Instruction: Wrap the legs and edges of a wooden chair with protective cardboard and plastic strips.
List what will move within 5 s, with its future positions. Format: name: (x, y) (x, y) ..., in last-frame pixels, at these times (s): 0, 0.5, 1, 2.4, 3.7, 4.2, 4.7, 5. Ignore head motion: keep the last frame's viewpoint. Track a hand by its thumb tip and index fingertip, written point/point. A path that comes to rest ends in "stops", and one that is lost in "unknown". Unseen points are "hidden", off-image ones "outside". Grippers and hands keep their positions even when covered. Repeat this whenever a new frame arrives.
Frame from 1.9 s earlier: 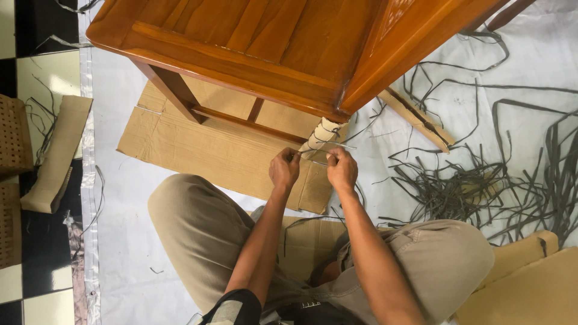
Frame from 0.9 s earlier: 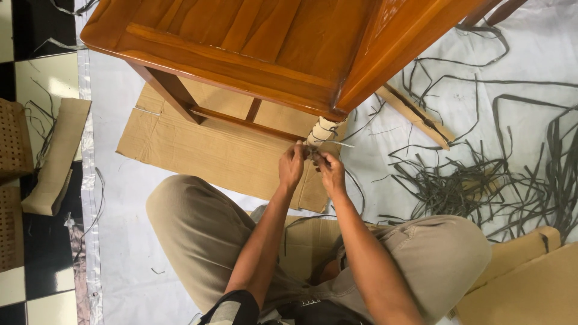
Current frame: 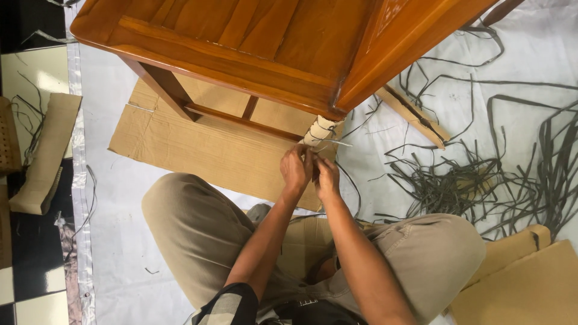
black plastic strip: (312, 157) (313, 156) (313, 155) (313, 153) (311, 131) stops
black plastic strip: hidden hidden hidden hidden (340, 201) (339, 202) (334, 181) (338, 179)
left hand: (309, 151)/(309, 152) (313, 156)/(311, 158) (311, 154)/(309, 154) (310, 149)/(309, 143) (326, 195)/(331, 195) (324, 194)/(330, 194) (330, 180)/(328, 181) (330, 180)/(328, 180)
right hand: (313, 156)/(314, 158) (314, 155)/(315, 152) (311, 158)/(311, 153) (314, 168)/(314, 166) (371, 194)/(382, 194) (365, 193)/(372, 188) (328, 194)/(325, 194) (343, 188)/(341, 183)

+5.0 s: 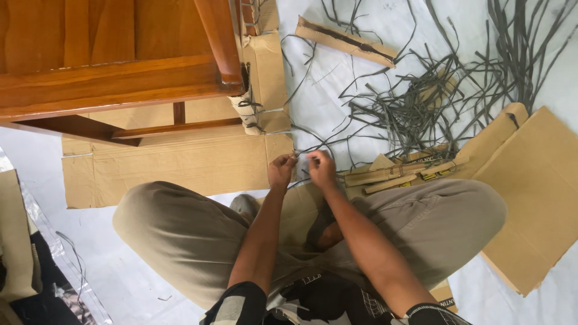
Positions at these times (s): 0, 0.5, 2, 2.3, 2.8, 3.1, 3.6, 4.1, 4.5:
black plastic strip: (303, 153) (307, 158) (289, 152) (290, 150) (253, 121) (249, 127) (244, 129) (252, 135) (254, 140)
left hand: (296, 158)/(295, 158) (294, 166)/(293, 165) (291, 152)/(290, 151) (265, 147)/(263, 143) (235, 130)/(229, 123) (239, 134)/(223, 119) (227, 132)/(222, 121) (233, 137)/(233, 137) (246, 145)/(248, 146)
right hand: (311, 160)/(306, 157) (322, 145)/(322, 137) (290, 159)/(289, 154) (294, 144)/(296, 137) (267, 110)/(271, 98) (258, 114)/(257, 110) (252, 124)/(255, 122) (268, 132)/(274, 130) (264, 144)/(267, 140)

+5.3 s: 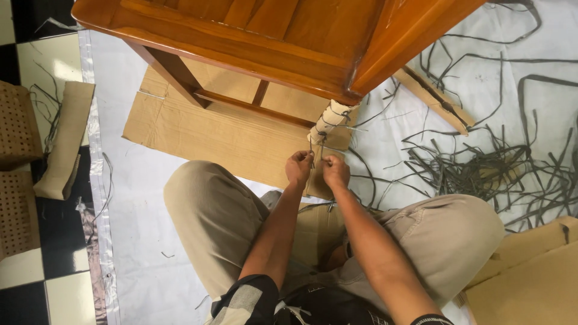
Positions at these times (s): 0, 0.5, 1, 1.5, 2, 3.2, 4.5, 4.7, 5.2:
right hand: (324, 161)/(323, 159) (320, 165)/(318, 163) (316, 155)/(318, 153) (316, 154)/(315, 151) (317, 159)/(313, 155) (318, 157)/(316, 153) (334, 146)/(334, 146) (334, 150)/(336, 150) (317, 162)/(316, 161)

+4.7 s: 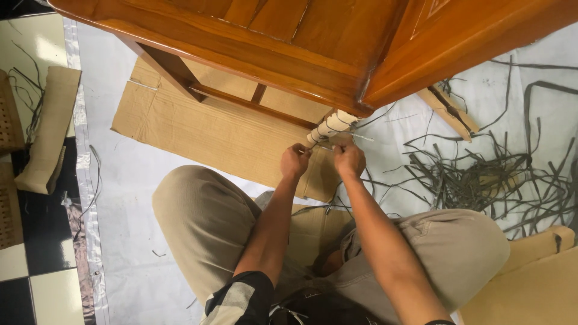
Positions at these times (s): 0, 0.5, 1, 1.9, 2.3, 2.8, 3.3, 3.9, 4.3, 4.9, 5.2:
left hand: (307, 152)/(307, 154) (318, 154)/(318, 154) (319, 159)/(318, 156) (314, 156)/(314, 156) (308, 146)/(315, 148) (314, 149)/(315, 150) (318, 148)/(315, 150) (316, 148)/(318, 150) (316, 149)/(317, 150) (317, 154)/(316, 150) (315, 155)/(314, 149)
right hand: (336, 147)/(338, 147) (318, 158)/(316, 157) (317, 151)/(320, 152) (322, 154)/(317, 149) (319, 153)/(318, 149) (319, 153)/(322, 151) (318, 156)/(315, 153) (321, 149)/(326, 152) (319, 149)/(322, 147) (320, 153)/(316, 149) (319, 154)/(315, 150)

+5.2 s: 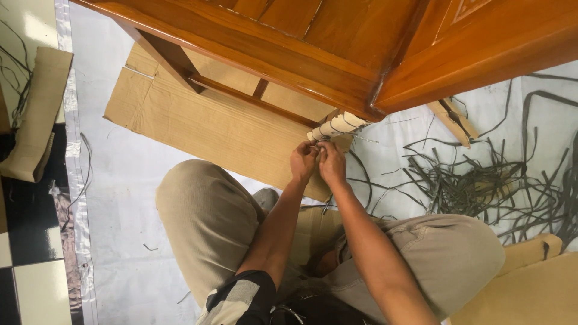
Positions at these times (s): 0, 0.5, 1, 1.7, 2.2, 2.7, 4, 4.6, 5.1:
wooden chair: (296, 43) (296, 43) (296, 43) (296, 43) (296, 43) (296, 43) (296, 43) (309, 2) outside
left hand: (317, 150)/(316, 144) (313, 149)/(313, 145) (312, 142)/(311, 143) (318, 143)/(320, 143) (319, 142)/(318, 143) (318, 143)/(315, 142) (323, 130)/(325, 122) (112, 11)/(131, 23) outside
right hand: (321, 150)/(317, 145) (320, 151)/(316, 146) (321, 150)/(326, 148) (324, 154)/(325, 153) (318, 154)/(319, 154) (317, 163)/(318, 164) (413, 96)/(406, 89) (360, 76)/(388, 61) (348, 64)/(382, 44)

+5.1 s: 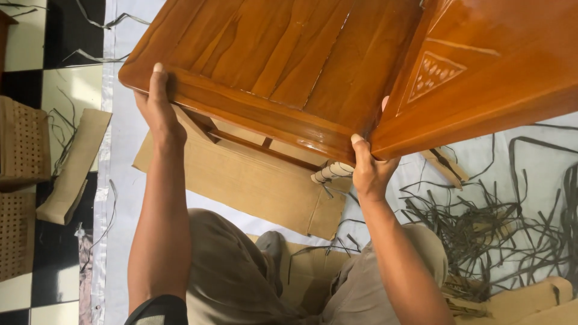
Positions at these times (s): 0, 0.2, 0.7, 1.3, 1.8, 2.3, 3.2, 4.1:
wooden chair: (303, 77) (308, 71) (291, 56) (290, 68) (289, 74) (242, 52) stops
narrow folded cardboard strip: hidden hidden hidden hidden hidden (388, 273) (388, 273) (399, 260)
left hand: (160, 60)/(152, 67) (159, 58)/(153, 66) (175, 60)/(161, 64) (197, 112)/(179, 111) (239, 154)/(191, 147) (370, 199)/(373, 195) (431, 223)/(438, 221) (431, 276)/(434, 270)
right hand: (352, 129)/(380, 115) (356, 119)/(382, 103) (374, 90)/(393, 66) (389, 92)/(400, 75) (403, 104)/(406, 91) (420, 190)/(420, 178) (534, 300)/(530, 286) (433, 290)/(440, 287)

